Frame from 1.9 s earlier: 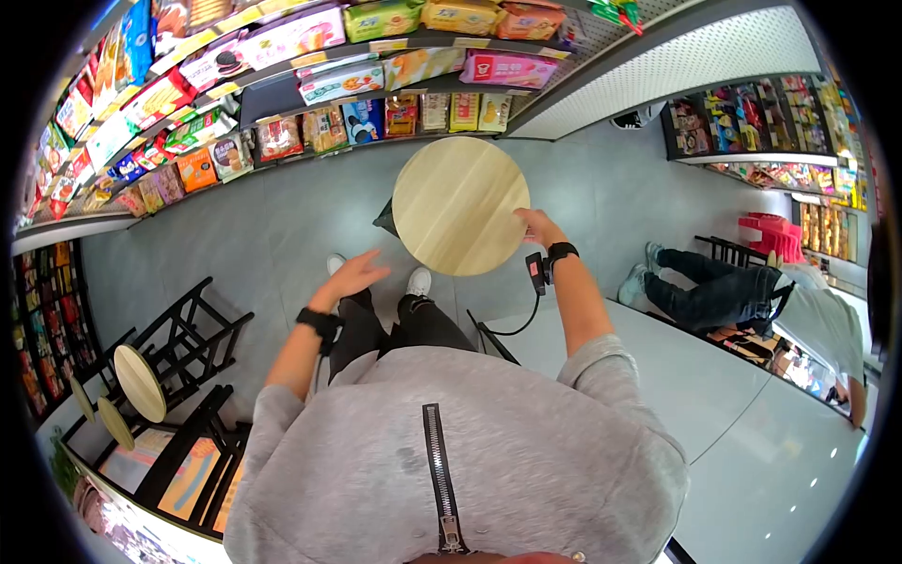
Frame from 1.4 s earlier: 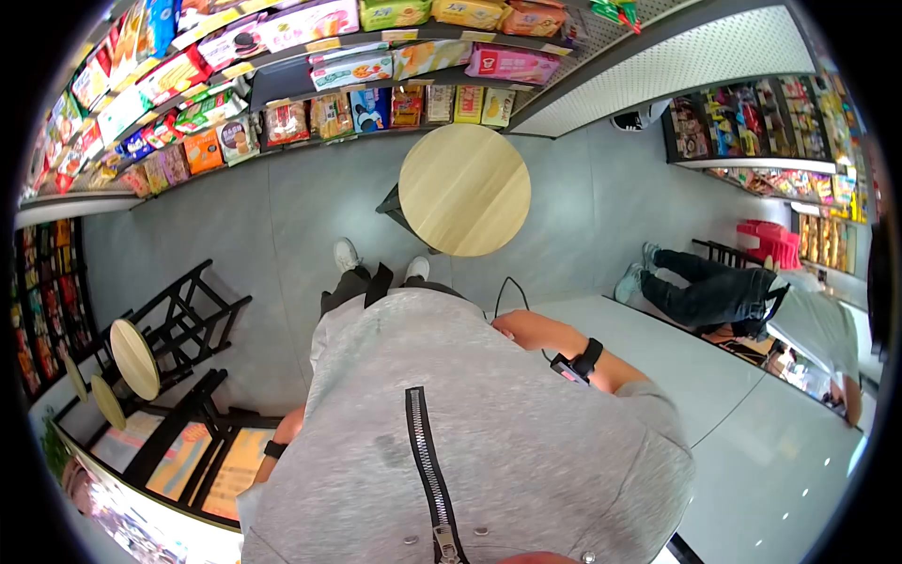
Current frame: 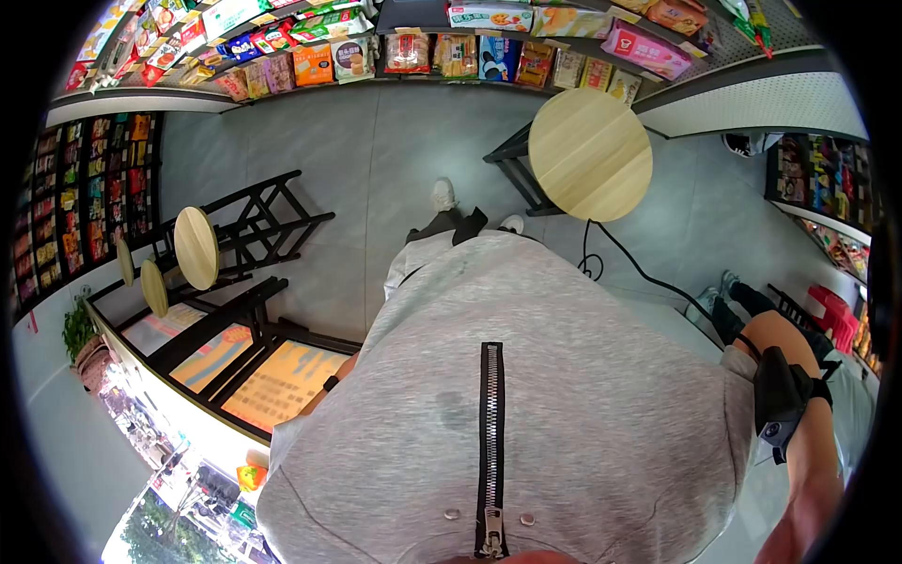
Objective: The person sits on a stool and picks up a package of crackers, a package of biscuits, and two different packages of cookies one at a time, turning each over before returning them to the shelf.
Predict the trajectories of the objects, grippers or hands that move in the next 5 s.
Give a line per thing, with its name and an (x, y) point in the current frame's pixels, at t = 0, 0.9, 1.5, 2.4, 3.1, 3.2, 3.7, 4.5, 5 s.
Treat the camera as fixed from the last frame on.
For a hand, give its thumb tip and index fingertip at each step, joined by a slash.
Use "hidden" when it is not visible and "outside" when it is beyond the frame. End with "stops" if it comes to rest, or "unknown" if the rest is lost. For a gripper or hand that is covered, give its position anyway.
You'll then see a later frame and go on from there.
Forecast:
left hand: (374, 363)/(378, 352) (382, 333)/(388, 326) (408, 292)/(407, 284) (348, 285)/(358, 278) (356, 301)/(368, 295) (350, 304)/(362, 298) (339, 214)/(342, 207) (371, 250)/(372, 251) (441, 306)/(444, 306)

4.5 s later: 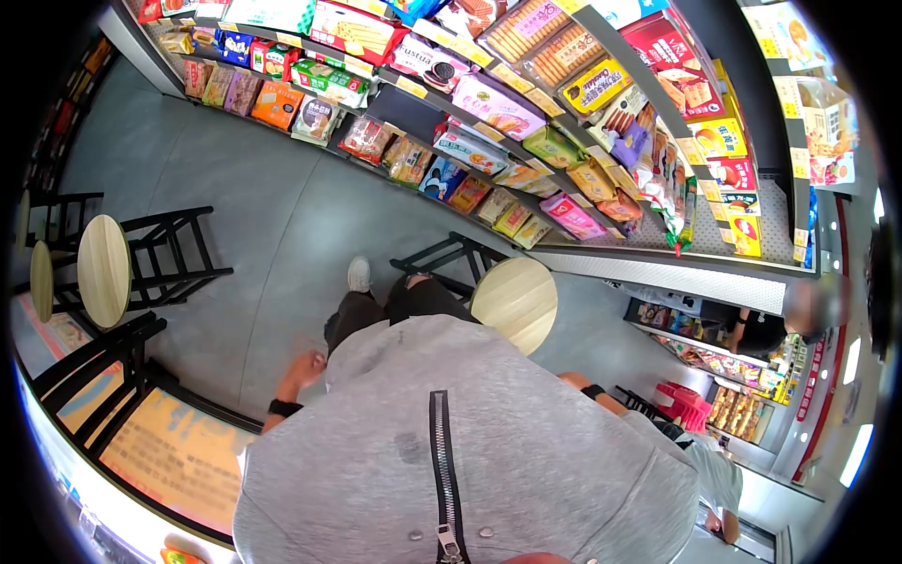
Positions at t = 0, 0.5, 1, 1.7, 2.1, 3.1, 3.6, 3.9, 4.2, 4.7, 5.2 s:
green and yellow onion cracker package: (688, 209) (688, 209) (688, 209) (688, 209) (688, 209) (688, 209) (688, 209) (688, 209) (683, 209) (612, 243) (551, 260)
left hand: (324, 364)/(322, 363) (375, 419)/(374, 418) (386, 378)/(389, 378) (402, 424)/(399, 431) (388, 394)/(380, 401) (461, 270)/(448, 268) (483, 367)/(483, 359) (474, 383)/(477, 380) (421, 350)/(426, 355) (566, 283)/(551, 262) (512, 278)/(509, 264)
right hand: (538, 387)/(536, 383) (574, 403)/(576, 398) (598, 356)/(598, 353) (554, 290)/(551, 291) (552, 292)/(558, 289) (573, 250)/(566, 242) (674, 222)/(681, 211) (689, 219)/(703, 221) (690, 228)/(690, 225) (635, 284)/(639, 257) (601, 264)/(604, 239)

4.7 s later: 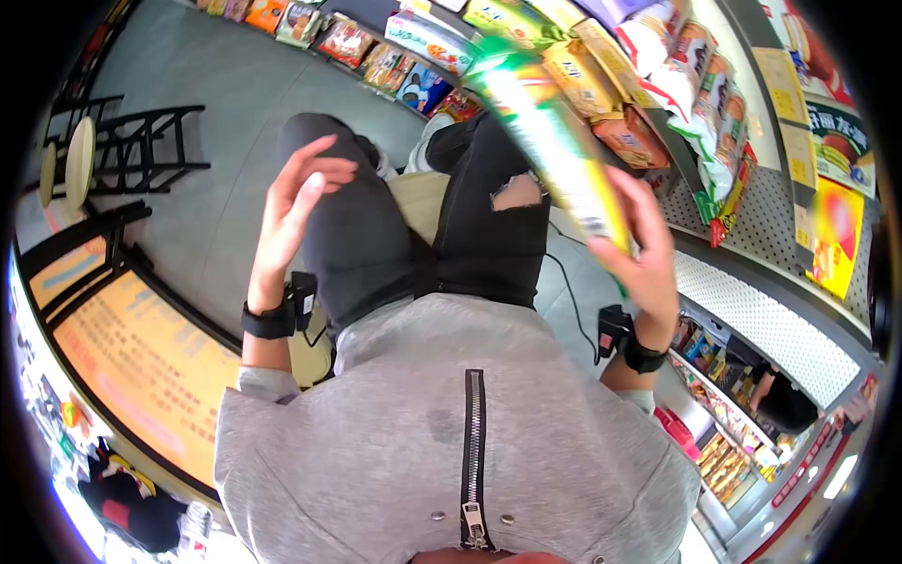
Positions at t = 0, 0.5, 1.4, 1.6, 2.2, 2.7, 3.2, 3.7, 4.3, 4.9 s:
green and yellow onion cracker package: (550, 138) (364, 134) (465, 186) (461, 187) (458, 188) (439, 187) (343, 224) (418, 246) (302, 195) (311, 169)
left hand: (333, 166)/(349, 131) (244, 147)/(265, 128) (158, 351)/(130, 130) (176, 269)/(172, 71) (172, 215)/(157, 53) (224, 305)/(145, 130) (290, 262)/(254, 206) (301, 289)/(273, 217) (198, 199)/(217, 165) (200, 194)/(224, 162)
right hand: (574, 234)/(589, 164) (478, 155)/(470, 88) (538, 208)/(538, 177) (536, 207)/(535, 176) (531, 206)/(531, 177) (526, 217)/(525, 178) (499, 246)/(499, 193) (544, 260)/(555, 201) (709, 318)/(698, 192) (759, 537)/(779, 494)

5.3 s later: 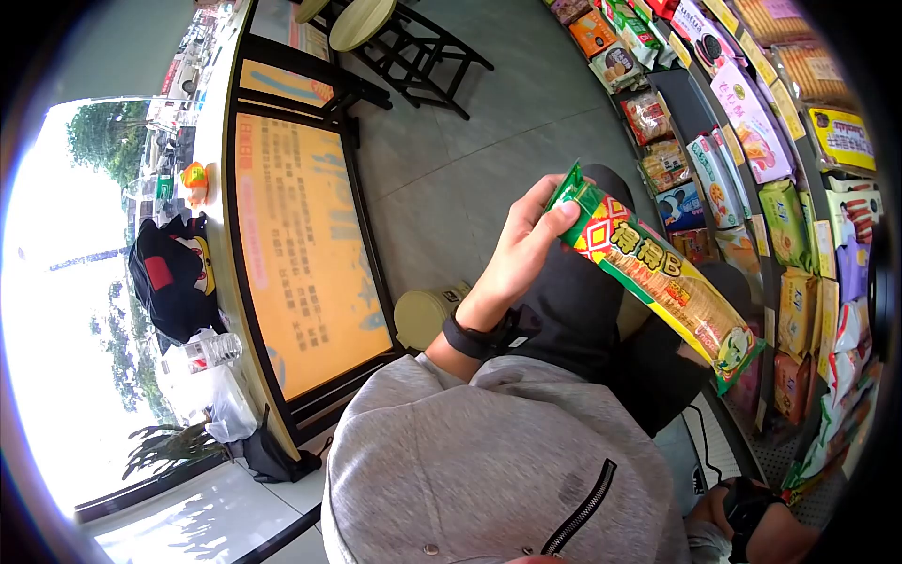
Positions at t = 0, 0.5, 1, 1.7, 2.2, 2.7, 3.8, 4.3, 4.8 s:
green and yellow onion cracker package: (670, 280) (710, 297) (729, 288) (693, 293) (680, 281) (694, 282) (702, 294) stops

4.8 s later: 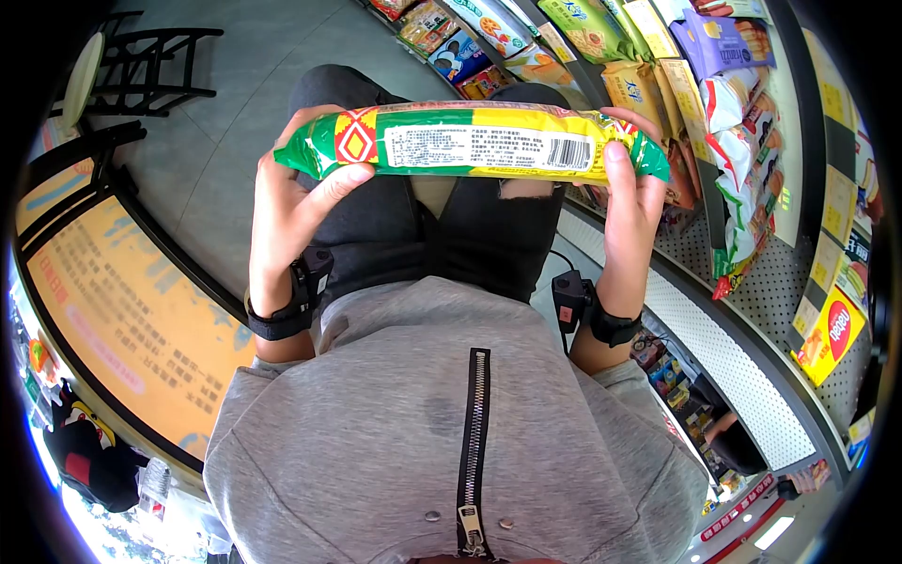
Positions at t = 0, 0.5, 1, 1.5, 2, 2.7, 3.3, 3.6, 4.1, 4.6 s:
green and yellow onion cracker package: (472, 141) (471, 136) (465, 133) (466, 117) stops
left hand: (373, 169)/(353, 129) (338, 130)/(346, 112) (308, 107)/(348, 137) (337, 115)/(327, 77) (337, 119)/(335, 90) (346, 148)/(351, 117) (340, 144)/(338, 108) (314, 119)/(337, 119) (351, 135)/(355, 120) (345, 142)/(352, 126)
right hand: (612, 140)/(603, 117) (585, 156)/(594, 111) (611, 141)/(597, 114) (602, 144)/(613, 105) (577, 164)/(604, 104) (617, 146)/(604, 130) (608, 148)/(600, 122) (605, 149)/(603, 114) (623, 133)/(600, 119) (624, 139)/(602, 127)

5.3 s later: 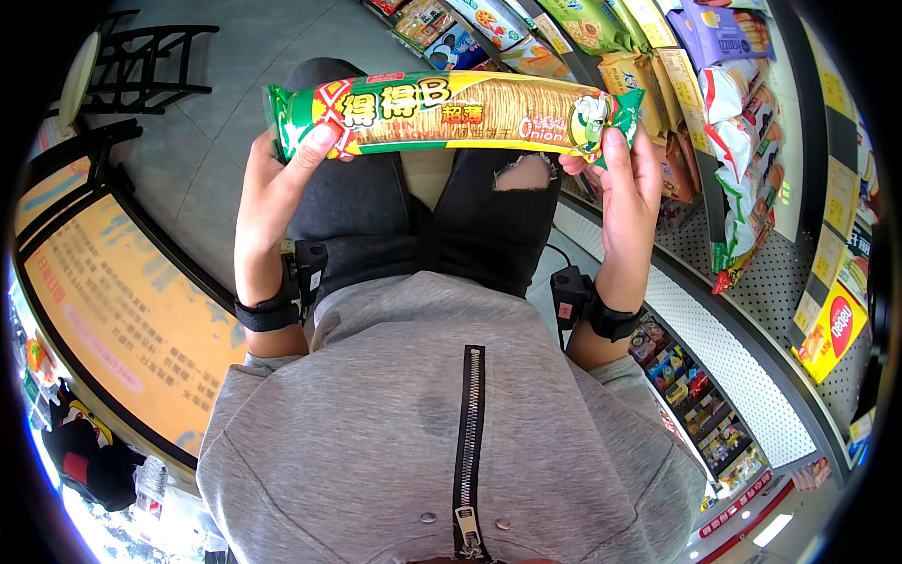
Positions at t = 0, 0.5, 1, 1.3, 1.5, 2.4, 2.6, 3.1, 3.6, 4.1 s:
green and yellow onion cracker package: (454, 111) (453, 111) (454, 109) (454, 108) (451, 109) (427, 122) (435, 121) (463, 137) (454, 116) (700, 137)
left hand: (328, 129)/(343, 122) (332, 127)/(346, 124) (327, 122)/(348, 126) (332, 124)/(348, 119) (318, 120)/(338, 116) (335, 118)/(335, 89) (326, 116)/(333, 74) (359, 105)/(372, 128) (334, 105)/(319, 45) (341, 151)/(317, 96)
right hand: (619, 126)/(593, 118) (617, 126)/(590, 117) (619, 124)/(593, 116) (620, 123)/(593, 108) (616, 128)/(598, 103) (542, 171)/(558, 105) (550, 170)/(572, 118) (608, 128)/(587, 136) (547, 201)/(555, 154) (714, 241)/(706, 221)

